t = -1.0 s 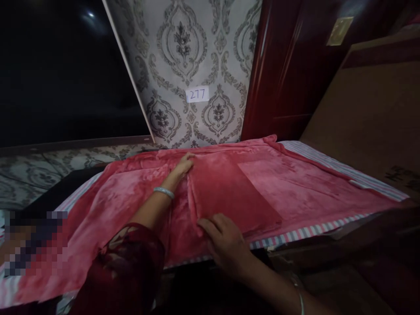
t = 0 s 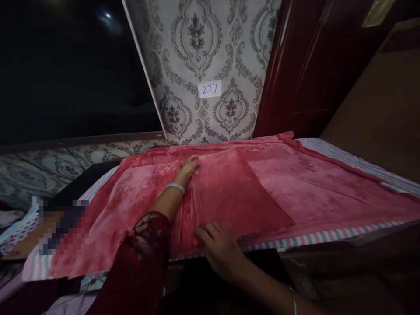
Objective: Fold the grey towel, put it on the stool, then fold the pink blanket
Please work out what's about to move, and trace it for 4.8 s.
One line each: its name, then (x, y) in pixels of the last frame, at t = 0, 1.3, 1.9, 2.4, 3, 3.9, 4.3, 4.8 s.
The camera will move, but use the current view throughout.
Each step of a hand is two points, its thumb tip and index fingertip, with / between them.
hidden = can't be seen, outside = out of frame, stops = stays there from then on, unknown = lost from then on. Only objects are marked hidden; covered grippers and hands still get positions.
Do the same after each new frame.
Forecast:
pink fleece blanket: (189, 203) (196, 207) (195, 195) (198, 199) (194, 202) (192, 202) (196, 201) (191, 200)
left hand: (198, 165)/(199, 157) (201, 201)/(199, 202) (200, 229)/(205, 225) (199, 239)/(208, 231) (213, 226)/(220, 213) (195, 159)/(192, 154) (192, 160)/(192, 157) (211, 173)/(208, 164)
right hand: (208, 243)/(194, 234) (252, 225)/(246, 199) (289, 224)/(278, 204) (290, 226)/(282, 207) (287, 226)/(279, 205) (285, 228)/(273, 210) stops

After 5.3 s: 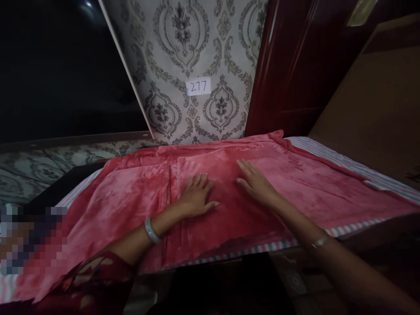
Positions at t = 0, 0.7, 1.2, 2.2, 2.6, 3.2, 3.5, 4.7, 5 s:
left hand: (219, 206)/(215, 182) (210, 189)/(206, 175) (199, 170)/(189, 163) (208, 207)/(204, 185) (207, 206)/(203, 185) (210, 245)/(211, 212) (209, 249)/(208, 215) (159, 187)/(162, 185) (162, 169)/(164, 169)
right hand: (236, 179)/(236, 164) (221, 173)/(219, 165) (217, 162)/(218, 157) (228, 197)/(225, 182) (229, 197)/(226, 182) (236, 221)/(232, 200) (236, 223)/(232, 202) stops

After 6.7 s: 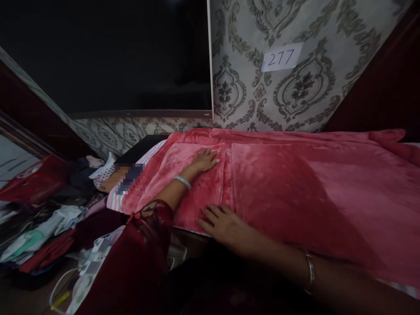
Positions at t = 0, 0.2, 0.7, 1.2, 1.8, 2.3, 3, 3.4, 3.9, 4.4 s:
left hand: (219, 160)/(217, 151) (220, 160)/(218, 150) (221, 147)/(221, 142) (224, 150)/(223, 146) (240, 153)/(238, 141) (247, 169)/(248, 159) (232, 201)/(239, 199) (251, 202)/(251, 183) (256, 213)/(253, 191) (264, 155)/(254, 144)
right hand: (211, 229)/(199, 222) (207, 229)/(200, 225) (203, 223)/(193, 202) (207, 226)/(193, 205) (250, 212)/(240, 191) (244, 241)/(235, 214) (249, 228)/(234, 218) (289, 209)/(279, 190) (285, 211)/(276, 193) (272, 150)/(276, 142)

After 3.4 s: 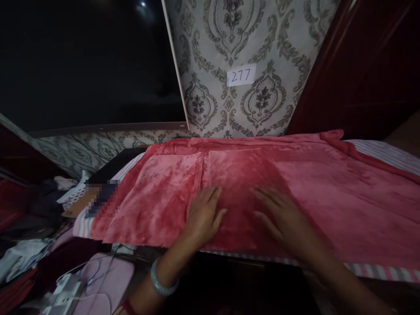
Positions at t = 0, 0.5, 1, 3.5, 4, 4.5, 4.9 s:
pink fleece blanket: (206, 198) (206, 198) (206, 198) (206, 198) (206, 198) (208, 198) (226, 194)
left hand: (224, 210)/(224, 191) (231, 219)/(229, 198) (237, 162)/(229, 153) (166, 170)/(161, 164) (145, 190)/(141, 192) (132, 197)/(137, 194) (213, 162)/(209, 146)
right hand: (256, 212)/(248, 195) (257, 214)/(250, 197) (244, 156)/(248, 149) unknown

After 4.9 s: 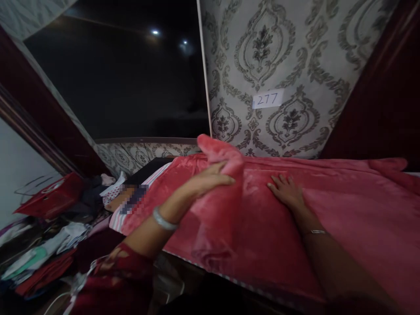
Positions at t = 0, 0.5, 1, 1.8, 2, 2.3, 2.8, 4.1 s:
pink fleece blanket: (246, 214) (258, 220) (259, 217) (265, 224) (266, 225) (266, 224) (267, 222) (286, 244)
left hand: (235, 181)/(232, 164) (240, 179)/(239, 174) (230, 179)/(225, 173) (239, 185)/(234, 178) (235, 187)/(232, 181) (236, 204)/(226, 189) (239, 217)/(232, 198) (245, 172)/(239, 170)
right hand: (270, 182)/(272, 177) (287, 179)/(283, 181) (287, 179)/(289, 160) (297, 191)/(305, 179) (308, 199)/(311, 190) (317, 230)/(325, 204) (326, 239)/(336, 221) (394, 284)/(394, 256)

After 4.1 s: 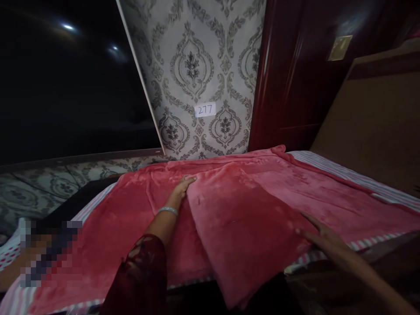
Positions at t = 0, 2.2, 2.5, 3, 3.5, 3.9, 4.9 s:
pink fleece blanket: (241, 227) (223, 195) (225, 150) (223, 198) (227, 199) (219, 196) (217, 200)
left hand: (199, 175)/(193, 175) (173, 157)/(168, 156) (155, 163)/(159, 147) (166, 230)/(170, 212) (164, 231)/(165, 217) (168, 223)/(167, 216) (169, 212)/(164, 222)

